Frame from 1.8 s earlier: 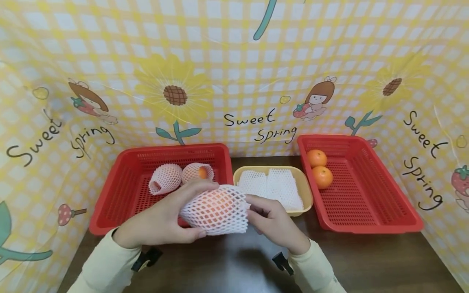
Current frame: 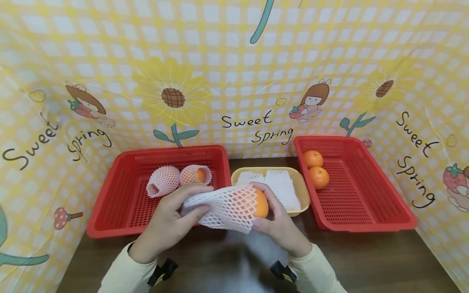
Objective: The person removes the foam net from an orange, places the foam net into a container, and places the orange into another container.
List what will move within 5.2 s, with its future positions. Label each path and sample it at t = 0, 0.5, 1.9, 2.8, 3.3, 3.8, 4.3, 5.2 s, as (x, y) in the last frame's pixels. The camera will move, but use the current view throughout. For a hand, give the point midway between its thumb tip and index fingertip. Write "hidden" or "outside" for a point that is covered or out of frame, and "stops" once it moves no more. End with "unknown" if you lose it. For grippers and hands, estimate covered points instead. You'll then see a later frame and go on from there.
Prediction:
orange: (251, 204) (305, 173) (321, 195) (324, 197) (327, 200) stops
white foam net: (224, 208) (209, 214) (209, 220) (208, 225) (211, 232) (226, 241) (237, 241) (261, 186)
left hand: (205, 201) (191, 205) (190, 207) (190, 202) (197, 203) (218, 211) (228, 207) (248, 188)
right hand: (240, 198) (295, 170) (312, 193) (314, 194) (301, 185) (258, 218) (241, 233) (261, 184)

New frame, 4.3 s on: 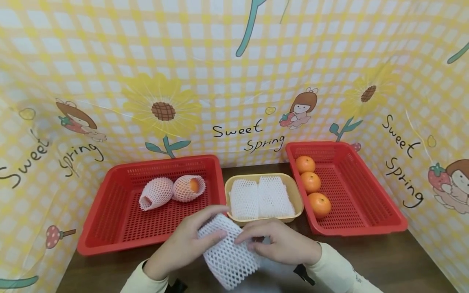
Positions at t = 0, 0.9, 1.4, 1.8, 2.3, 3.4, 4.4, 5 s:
white foam net: (229, 251) (258, 195) (252, 199) (249, 196) (249, 195) (241, 190) stops
orange: (160, 191) (160, 191) (160, 191) (160, 191) (160, 191) (160, 191) (162, 177) (182, 185)
white foam net: (157, 193) (157, 193) (157, 193) (157, 193) (157, 193) (161, 192) (163, 177) (185, 185)
left hand: (220, 217) (241, 196) (231, 206) (233, 204) (233, 202) (157, 178) (156, 175) (179, 185)
right hand: (234, 242) (254, 191) (244, 199) (242, 205) (240, 206) (241, 198) (243, 205) (241, 204)

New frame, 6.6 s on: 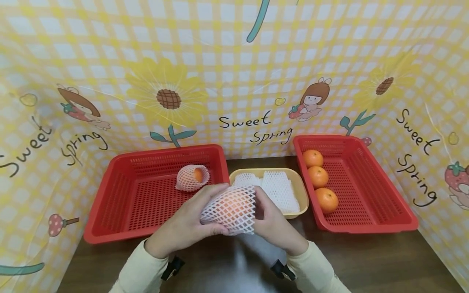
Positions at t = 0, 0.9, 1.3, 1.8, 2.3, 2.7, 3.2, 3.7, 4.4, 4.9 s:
orange: (232, 208) (242, 203) (263, 186) (319, 153) (342, 141) (334, 154) (330, 159) stops
white foam net: (231, 210) (227, 203) (226, 209) (217, 218) (214, 220) (212, 223) (212, 231) (215, 234) (220, 238) (234, 249)
left hand: (221, 206) (213, 198) (213, 204) (205, 210) (202, 211) (200, 215) (199, 221) (203, 223) (207, 226) (223, 234)
right hand: (231, 204) (237, 199) (258, 183) (310, 147) (331, 134) (325, 149) (321, 154) (323, 154) (324, 136) (261, 220)

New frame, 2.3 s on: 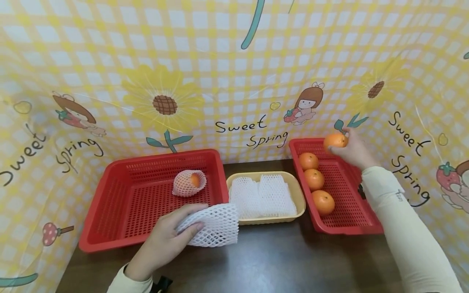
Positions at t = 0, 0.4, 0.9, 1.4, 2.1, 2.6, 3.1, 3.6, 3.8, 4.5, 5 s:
orange: (336, 143) (329, 157) (326, 161) stops
white foam net: (211, 225) (210, 227) (210, 235) (214, 237) (218, 244) (233, 256) (236, 272) (242, 235) (252, 217) (274, 185) (276, 193)
left hand: (199, 216) (197, 219) (196, 226) (200, 227) (205, 231) (220, 238) (232, 246) (212, 217) (226, 216) (255, 185) (256, 199)
right hand: (326, 137) (321, 152) (316, 157) (319, 157) (319, 139) (258, 223) (232, 275) (244, 236) (248, 219) (270, 184) (272, 193)

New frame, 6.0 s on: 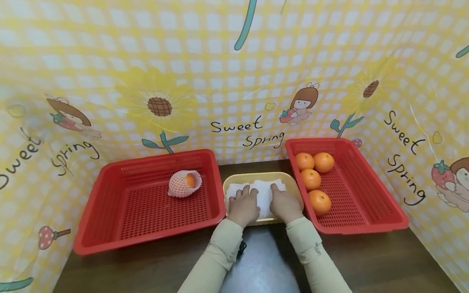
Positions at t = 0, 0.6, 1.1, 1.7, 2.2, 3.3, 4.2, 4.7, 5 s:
orange: (185, 183) (185, 183) (185, 183) (185, 183) (198, 181) (214, 195) (231, 203) (245, 201) (271, 190)
white foam net: (183, 184) (183, 184) (183, 184) (183, 184) (200, 183) (220, 196) (236, 205) (239, 204) (232, 197)
left hand: (250, 199) (251, 191) (220, 181) (166, 174) (190, 176) (213, 191) (227, 197) (219, 193) (210, 190)
right hand: (264, 193) (265, 188) (266, 183) (262, 184) (237, 207) (228, 206) (225, 207) (241, 200) (267, 181)

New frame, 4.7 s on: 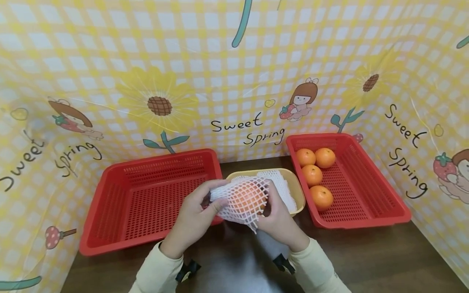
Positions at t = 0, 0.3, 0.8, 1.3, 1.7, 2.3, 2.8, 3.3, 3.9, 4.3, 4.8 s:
orange: (245, 198) (271, 186) (334, 156) (336, 157) (331, 174) stops
white foam net: (240, 201) (233, 194) (222, 200) (220, 204) (222, 206) (230, 219) (232, 221) (233, 230) (258, 210) (248, 185) (241, 187)
left hand: (220, 190) (211, 188) (203, 191) (201, 194) (201, 195) (210, 202) (213, 205) (217, 205) (234, 193) (239, 194) (243, 197)
right hand: (242, 198) (268, 177) (330, 147) (323, 153) (319, 171) stops

